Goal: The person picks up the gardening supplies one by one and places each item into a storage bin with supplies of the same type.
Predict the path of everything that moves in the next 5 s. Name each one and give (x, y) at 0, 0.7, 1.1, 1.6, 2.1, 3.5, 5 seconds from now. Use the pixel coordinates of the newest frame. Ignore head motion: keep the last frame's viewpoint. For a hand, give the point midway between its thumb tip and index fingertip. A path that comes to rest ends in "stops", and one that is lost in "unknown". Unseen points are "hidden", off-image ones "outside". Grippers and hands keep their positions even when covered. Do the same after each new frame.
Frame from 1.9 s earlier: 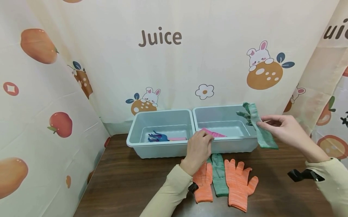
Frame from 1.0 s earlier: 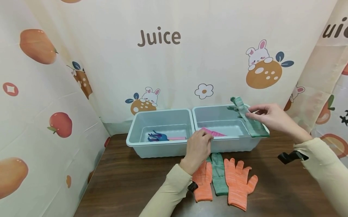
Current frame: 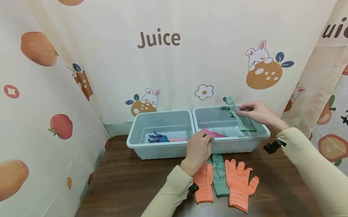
green knit glove: (238, 115) (234, 115) (223, 131) stops
right hand: (239, 112) (234, 112) (235, 113) (237, 115) (238, 119) (240, 130) (239, 147)

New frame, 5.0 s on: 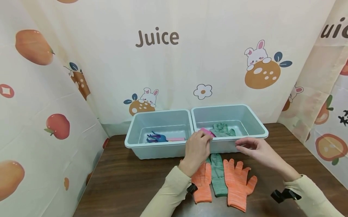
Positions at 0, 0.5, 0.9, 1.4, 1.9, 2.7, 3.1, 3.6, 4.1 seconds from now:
right hand: (238, 147) (238, 153) (238, 158) (237, 164) (237, 167) (234, 178) (234, 182) (236, 182) (239, 180)

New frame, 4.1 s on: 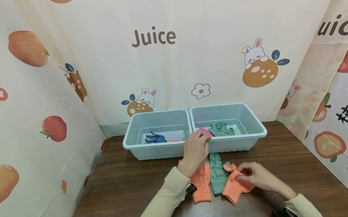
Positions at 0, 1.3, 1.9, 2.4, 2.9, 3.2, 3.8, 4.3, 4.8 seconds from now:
orange knit glove: (237, 183) (238, 172) (239, 168) (240, 165) (242, 160) (244, 157) (245, 152) (243, 147) (243, 141)
right hand: (238, 179) (243, 170) (245, 166) (247, 163) (249, 159) (252, 156) (253, 151) (253, 145) (252, 138)

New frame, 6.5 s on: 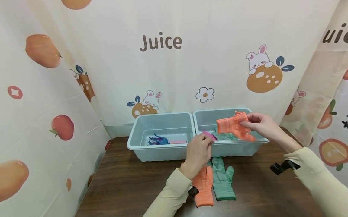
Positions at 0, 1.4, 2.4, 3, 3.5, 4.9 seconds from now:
orange knit glove: (235, 126) (223, 122) (221, 136) stops
right hand: (242, 122) (226, 118) (228, 120) (229, 122) (231, 124) (234, 142)

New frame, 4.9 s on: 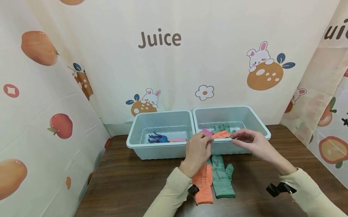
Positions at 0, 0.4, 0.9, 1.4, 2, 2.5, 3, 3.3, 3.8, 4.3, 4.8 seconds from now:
right hand: (234, 140) (233, 147) (228, 157) (222, 168) (220, 175) (221, 176) (222, 177) (222, 178) (224, 173) (226, 170) (228, 168)

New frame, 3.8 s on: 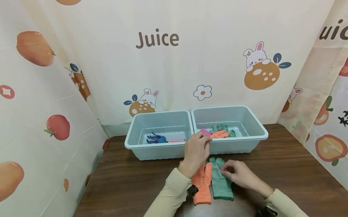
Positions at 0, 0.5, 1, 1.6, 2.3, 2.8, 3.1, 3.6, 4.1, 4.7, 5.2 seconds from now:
green knit glove: (221, 178) (223, 175) (224, 174) (226, 170) (231, 165) (237, 161) (238, 157) (237, 146) (238, 139) (236, 128) (234, 123)
right hand: (222, 174) (224, 170) (226, 169) (230, 165) (236, 159) (242, 152) (244, 148) (246, 139) (249, 133) (248, 124) (244, 118)

